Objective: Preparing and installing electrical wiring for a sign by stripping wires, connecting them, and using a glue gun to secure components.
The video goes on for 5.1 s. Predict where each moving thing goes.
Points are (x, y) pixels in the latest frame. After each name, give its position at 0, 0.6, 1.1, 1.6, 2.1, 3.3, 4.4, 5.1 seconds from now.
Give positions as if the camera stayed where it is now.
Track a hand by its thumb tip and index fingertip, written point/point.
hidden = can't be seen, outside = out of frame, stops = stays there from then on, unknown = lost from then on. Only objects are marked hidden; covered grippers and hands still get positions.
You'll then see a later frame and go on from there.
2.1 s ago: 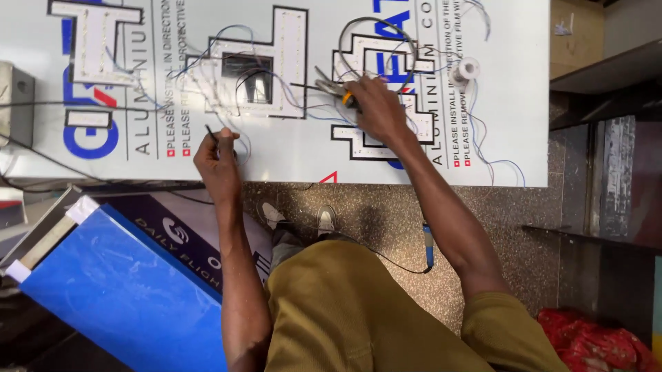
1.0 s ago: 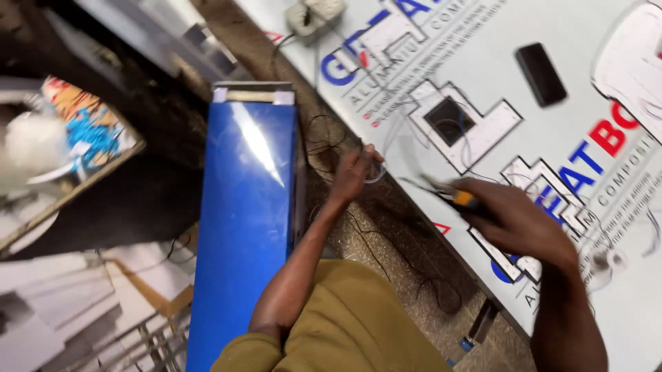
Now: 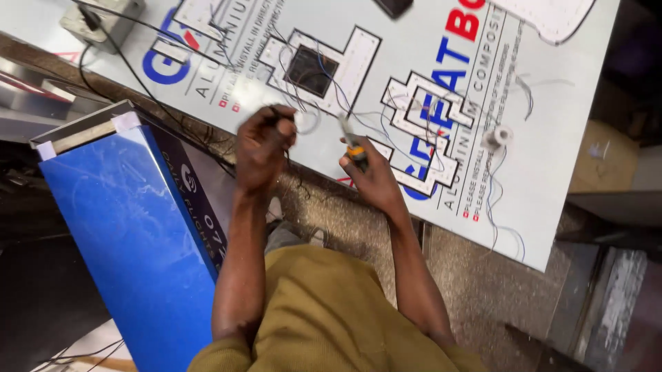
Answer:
orange-handled pliers: (355, 152) (343, 144) (335, 139) stops
long strand of thin blue and white wires: (300, 119) (282, 88) (377, 116) (358, 182) (484, 150) (364, 192) (271, 129) (337, 141)
left hand: (287, 124)/(281, 117) (261, 72)/(259, 73) (228, 85)/(226, 83) (299, 188)/(312, 186) (260, 160)/(255, 146) (367, 198)/(368, 180) (240, 135)/(253, 137) (325, 145)/(337, 152)
right hand: (343, 159)/(346, 138) (304, 102)/(304, 94) (535, 143)/(528, 152) (407, 189)/(395, 188) (553, 149)/(536, 139) (379, 185)/(393, 190) (340, 123)/(335, 119) (346, 130)/(341, 120)

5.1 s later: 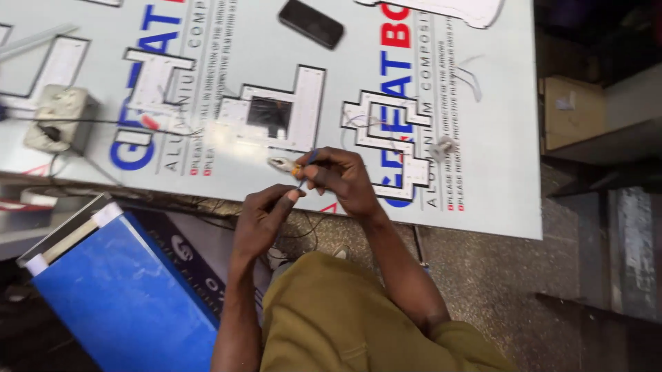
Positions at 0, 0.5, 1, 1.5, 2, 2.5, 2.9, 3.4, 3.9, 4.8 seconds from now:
orange-handled pliers: (295, 168) (295, 168) (295, 168) (295, 168) (295, 168) (317, 145) (303, 175) (297, 166) (296, 160) (309, 162)
long strand of thin blue and white wires: (302, 181) (333, 177) (329, 160) (285, 139) (249, 150) (250, 144) (279, 129) (284, 150) (287, 152) (288, 159)
left hand: (292, 188)/(306, 190) (329, 175)/(337, 182) (315, 177)/(325, 184) (255, 163)/(265, 161) (244, 166)/(253, 162) (247, 158)/(256, 151) (271, 141)/(278, 130) (281, 156)/(275, 121) (280, 155)/(271, 133) (292, 155)/(298, 163)
right hand: (306, 169)/(300, 160) (338, 165)/(333, 157) (352, 134)/(347, 128) (330, 92)/(325, 90) (305, 152)/(307, 126) (320, 149)/(307, 134) (303, 186)/(292, 165) (299, 184)/(293, 156) (293, 174)/(293, 151) (312, 163)/(307, 148)

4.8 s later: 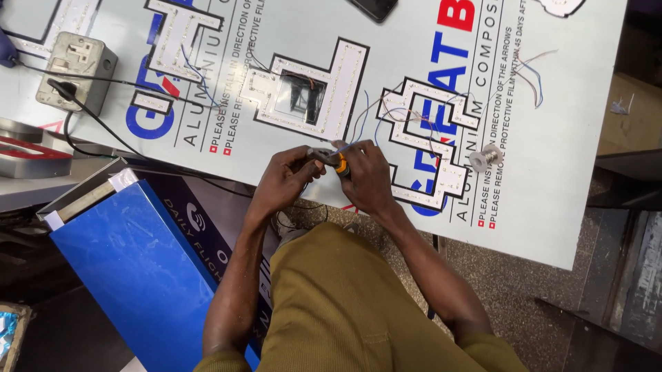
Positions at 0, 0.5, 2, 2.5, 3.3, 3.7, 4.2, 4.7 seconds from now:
orange-handled pliers: (336, 161) (342, 163) (378, 153) (404, 139) (429, 125) (426, 121) (349, 158) (328, 164)
long strand of thin blue and white wires: (316, 162) (322, 171) (327, 159) (341, 162) (351, 162) (345, 166) (299, 131) (316, 161)
left hand: (320, 158)/(325, 168) (330, 165)/(327, 175) (332, 159)/(340, 142) (326, 170)/(331, 170) (316, 190)/(329, 192) (323, 192)/(331, 189) (303, 134)/(309, 119) (311, 165)/(317, 111)
right hand: (338, 163)/(336, 146) (335, 159)/(336, 137) (358, 171)/(362, 154) (372, 145)/(383, 128) (400, 125)/(417, 110) (396, 121)/(413, 105) (335, 169)/(339, 146) (320, 183)/(319, 162)

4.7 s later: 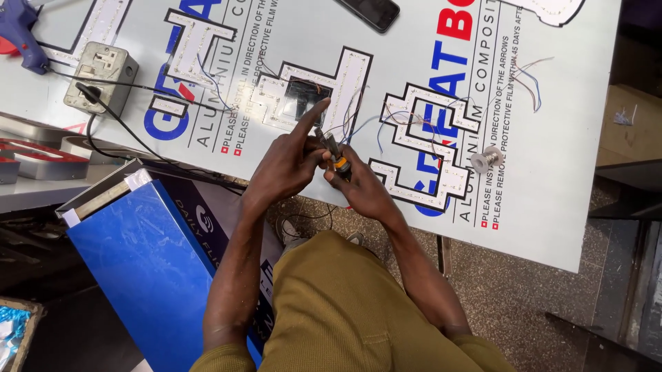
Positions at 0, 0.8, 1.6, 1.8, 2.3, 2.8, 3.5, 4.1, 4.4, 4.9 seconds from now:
orange-handled pliers: (337, 159) (334, 162) (341, 161) (342, 163) (351, 166) (348, 176) (357, 149) (417, 113) (413, 107) (315, 152)
long strand of thin blue and white wires: (327, 151) (320, 154) (326, 159) (325, 157) (312, 142) (342, 156) (327, 160) (318, 144) (324, 146) (251, 120)
left hand: (322, 155)/(328, 102) (325, 157)/(321, 147) (330, 156)/(325, 168) (327, 160)/(327, 165) (311, 138)/(317, 145) (345, 154)/(343, 162) (330, 155)/(330, 166) (275, 162)/(281, 168) (286, 170)/(292, 174) (252, 128)/(260, 117)
right hand: (330, 176)/(329, 156) (316, 171)/(319, 171) (325, 160)/(326, 141) (329, 163)/(334, 158) (371, 176)/(355, 157) (370, 183)/(355, 165) (334, 164)/(342, 141) (386, 116)/(403, 96) (384, 111)/(401, 91) (305, 166)/(300, 145)

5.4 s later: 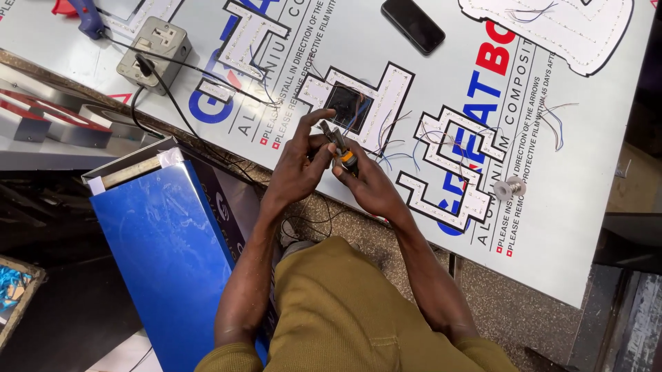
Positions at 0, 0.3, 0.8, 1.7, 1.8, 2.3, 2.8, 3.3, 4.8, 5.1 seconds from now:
orange-handled pliers: (343, 154) (346, 159) (372, 166) (375, 161) (378, 156) (382, 170) (416, 170) (408, 155) (390, 161) (362, 156)
long strand of thin blue and white wires: (331, 146) (332, 150) (357, 156) (348, 146) (332, 129) (374, 145) (368, 147) (376, 161) (319, 116) (343, 121)
left hand: (329, 146)/(334, 110) (335, 152)/(335, 113) (366, 158)/(365, 165) (347, 148)/(357, 152) (332, 130)/(334, 134) (374, 143)/(379, 144) (368, 146)/(367, 150) (380, 157)/(376, 163) (318, 126)/(326, 117) (341, 126)/(351, 115)
right hand: (335, 164)/(333, 136) (337, 173)/(339, 144) (366, 169)/(370, 159) (375, 164)/(373, 152) (383, 167)/(378, 149) (402, 169)/(385, 161) (434, 181)/(415, 162) (376, 169)/(383, 152) (378, 159)/(370, 144) (349, 167)/(348, 141)

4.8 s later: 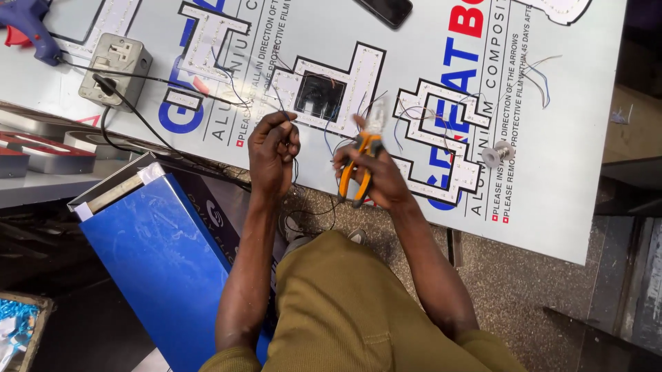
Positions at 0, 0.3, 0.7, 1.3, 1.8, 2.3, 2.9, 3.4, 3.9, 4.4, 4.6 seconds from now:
orange-handled pliers: (365, 150) (336, 149) (331, 150) (344, 150) (347, 152) (354, 155) (366, 157) (385, 160) (404, 138) (390, 141) (458, 108)
long strand of thin blue and white wires: (287, 116) (309, 118) (315, 146) (328, 149) (328, 154) (327, 145) (349, 133) (363, 144) (354, 142) (356, 151) (371, 129)
left hand: (287, 126)/(293, 116) (308, 123)/(316, 110) (315, 145)/(305, 91) (330, 144)/(333, 152) (330, 151)/(329, 158) (333, 144)/(341, 149) (352, 128)/(355, 134) (367, 141)/(369, 145) (355, 137)/(356, 141) (350, 152)/(352, 158) (333, 146)/(334, 148)
right hand: (352, 150)/(343, 136) (324, 163)/(321, 136) (322, 162)/(313, 137) (333, 158)/(332, 149) (343, 156)/(331, 132) (349, 160)/(349, 151) (387, 162)/(371, 149) (394, 169)/(385, 157) (381, 155)/(385, 141) (364, 142)/(367, 133) (426, 102)/(437, 94)

